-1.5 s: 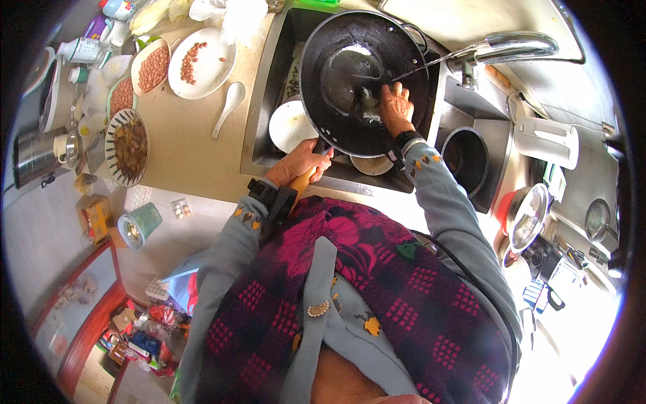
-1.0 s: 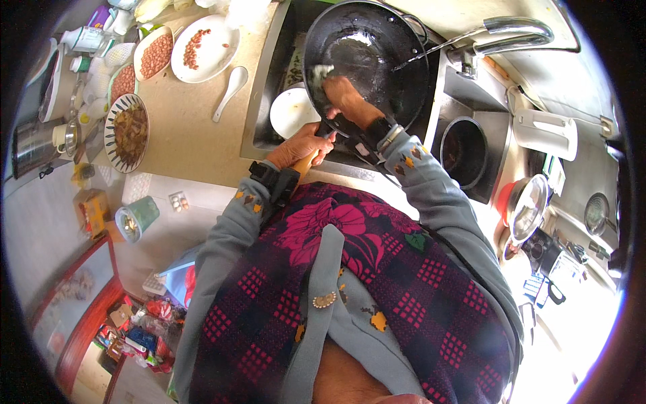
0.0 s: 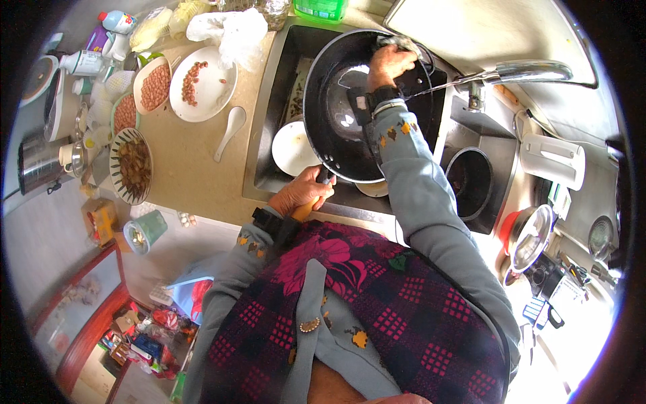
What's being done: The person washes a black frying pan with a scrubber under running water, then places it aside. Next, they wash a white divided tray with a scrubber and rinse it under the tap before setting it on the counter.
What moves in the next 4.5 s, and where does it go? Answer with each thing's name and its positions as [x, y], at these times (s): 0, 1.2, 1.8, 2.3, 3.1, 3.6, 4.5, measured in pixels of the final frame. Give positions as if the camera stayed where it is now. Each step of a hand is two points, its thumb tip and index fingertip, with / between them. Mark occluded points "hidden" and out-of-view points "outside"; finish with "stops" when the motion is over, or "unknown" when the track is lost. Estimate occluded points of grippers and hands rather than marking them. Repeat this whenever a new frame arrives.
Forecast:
green scrubbing cloth: [400, 44] [376, 123] [346, 77] [367, 130] [359, 93] [319, 107] [414, 79]
right hand: [392, 46]/[407, 52] [378, 127]/[383, 119] [358, 83]/[362, 72] [382, 133]/[384, 129] [365, 89]/[361, 88] [320, 122]/[312, 114] [408, 90]/[406, 83]

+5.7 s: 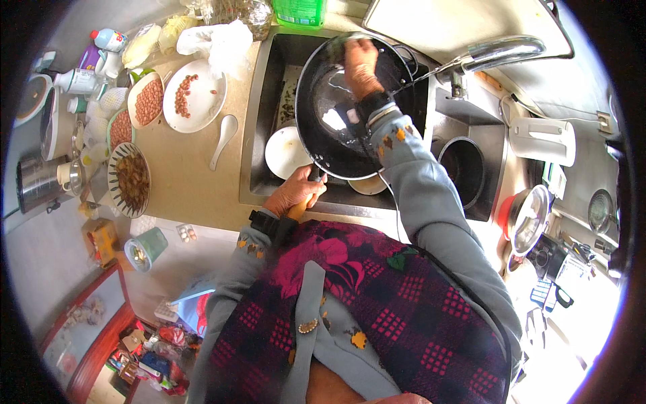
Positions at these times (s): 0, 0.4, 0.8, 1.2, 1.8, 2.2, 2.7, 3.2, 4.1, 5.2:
black wok with wooden handle: [354, 105] [355, 104] [356, 104] [356, 109] [355, 106] [353, 109] [357, 120] [381, 131] [397, 183] [366, 160]
green scrubbing cloth: [349, 41] [396, 67] [374, 57] [307, 89] [354, 38] [388, 85] [309, 97] [369, 55] [311, 156] [349, 126]
left hand: [325, 187]/[325, 182] [325, 188]/[324, 182] [324, 187]/[324, 181] [324, 186]/[323, 182] [324, 188]/[324, 183] [324, 188]/[324, 183] [323, 188]/[325, 182] [325, 198]/[325, 187] [313, 230]/[310, 220] [268, 240]/[267, 229]
right hand: [346, 43]/[345, 41] [400, 66]/[407, 69] [361, 55]/[371, 54] [304, 112]/[301, 96] [345, 50]/[356, 38] [373, 93]/[384, 81] [305, 102]/[305, 96] [361, 56]/[363, 56] [312, 165]/[306, 158] [351, 124]/[351, 118]

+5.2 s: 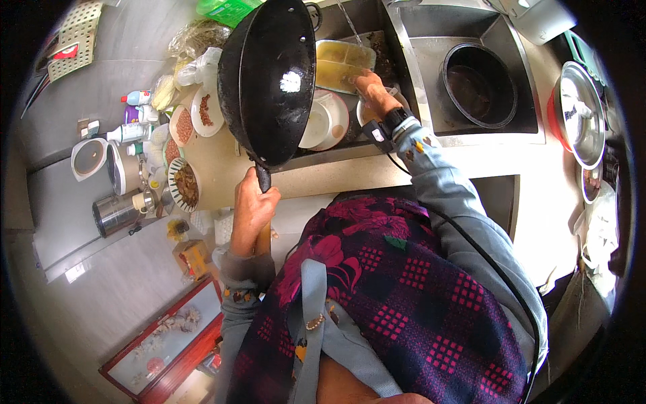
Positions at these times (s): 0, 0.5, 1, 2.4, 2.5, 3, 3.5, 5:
black wok with wooden handle: [268, 81] [221, 131] [188, 203] [531, 347] [529, 347] [535, 334] [536, 350] [536, 350]
green scrubbing cloth: [355, 83] hidden hidden hidden hidden hidden [407, 133] hidden
left hand: [269, 188]/[267, 179] [240, 210]/[235, 203] [196, 228]/[197, 211] [515, 338]/[512, 334] [513, 339]/[510, 335] [506, 334]/[502, 330] [531, 296]/[530, 286] [593, 92]/[586, 82]
right hand: [347, 77]/[350, 74] [362, 95]/[366, 64] [344, 120]/[362, 87] [524, 360]/[528, 364] [524, 358]/[528, 361] [528, 348]/[533, 348] [515, 370]/[523, 365] [462, 402]/[463, 403]

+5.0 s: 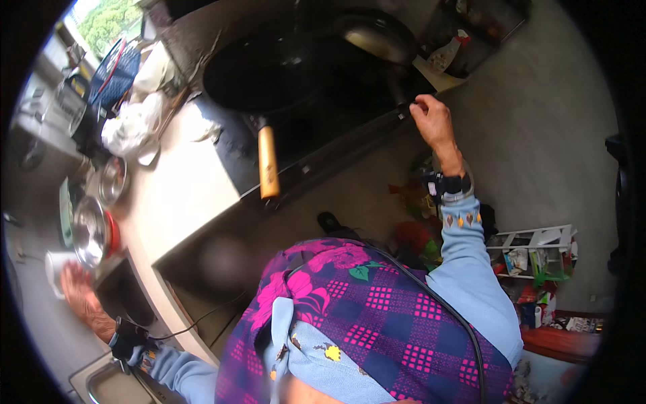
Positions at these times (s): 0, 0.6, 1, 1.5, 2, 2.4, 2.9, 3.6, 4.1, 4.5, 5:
round metal pan lid: [376, 38] [368, 41] [369, 47] [403, 22] [416, 18] [423, 17] [418, 16] [376, 37] [378, 39] [398, 53] [394, 166]
left hand: [68, 275]/[70, 266] [389, 61]/[385, 67] [401, 79]/[396, 83] [369, 78]/[365, 84] [310, 86]/[306, 94] [318, 111]/[309, 126] [348, 130]/[342, 139] [369, 143]/[362, 152] [372, 162]/[365, 167] [318, 238]/[313, 237] [269, 355]/[270, 350]
right hand: [413, 106]/[417, 97] [380, 28]/[387, 23] [370, 25]/[374, 27] [413, 2]/[409, 5] [429, 9]/[424, 5] [438, 12]/[434, 9] [429, 3]/[424, 5] [373, 18]/[376, 18] [374, 21]/[377, 16] [380, 26]/[379, 19] [243, 226]/[224, 220]

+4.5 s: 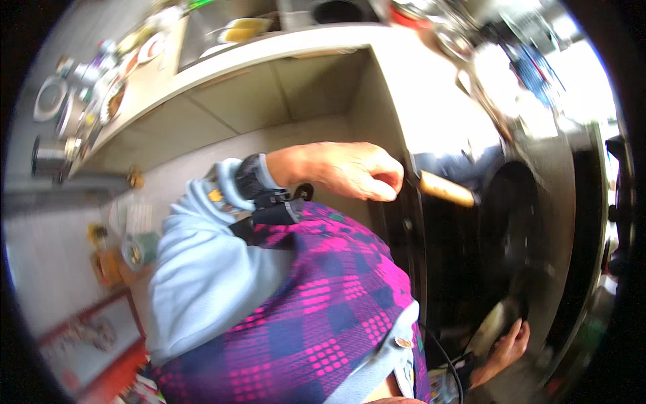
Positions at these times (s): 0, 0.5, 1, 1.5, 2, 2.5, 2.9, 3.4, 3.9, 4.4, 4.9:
green scrubbing cloth: hidden [254, 36] [254, 36] [254, 36] [260, 44] [265, 30] [279, 12] [287, 12] outside [290, 8] outside
round metal pan lid: [497, 329] [464, 282] hidden hidden hidden hidden hidden hidden hidden hidden hidden
left hand: [386, 196]/[383, 192] [257, 103]/[260, 107] [194, 82]/[199, 86] [198, 10]/[201, 14] [193, 12]/[197, 15] [201, 14]/[204, 18] [206, 13]/[209, 17] [208, 15]/[211, 20] [206, 16]/[209, 21] [210, 10]/[212, 15] outside
right hand: [522, 317]/[524, 320] [416, 129]/[424, 114] [303, 43]/[309, 33] [246, 29]/[249, 27] [253, 53]/[255, 53] [259, 33]/[262, 33] [282, 6]/[286, 7] [287, 12]/[289, 9] outside [281, 13]/[282, 12] outside

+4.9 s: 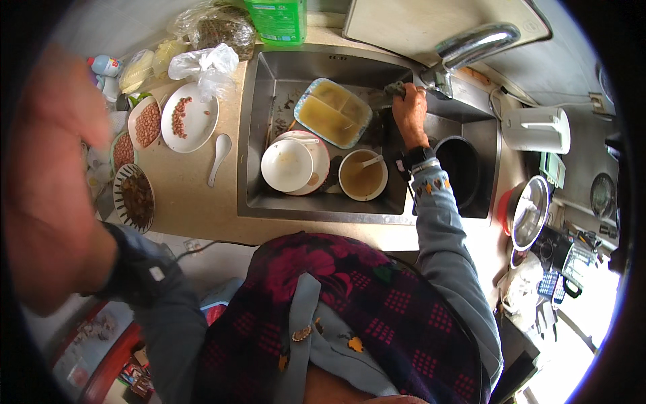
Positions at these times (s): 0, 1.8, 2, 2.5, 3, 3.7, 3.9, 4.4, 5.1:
green scrubbing cloth: [396, 90] [329, 85] [342, 98] [334, 114] [351, 125] [338, 126] [354, 125] [339, 123] [348, 133]
right hand: [402, 96]/[405, 87] [342, 81]/[337, 72] [359, 90]/[350, 88] [350, 118]/[352, 117] [355, 108]/[340, 112] [362, 117]/[353, 123] [363, 112]/[344, 114] [353, 120]/[339, 118] [345, 126]/[351, 128]

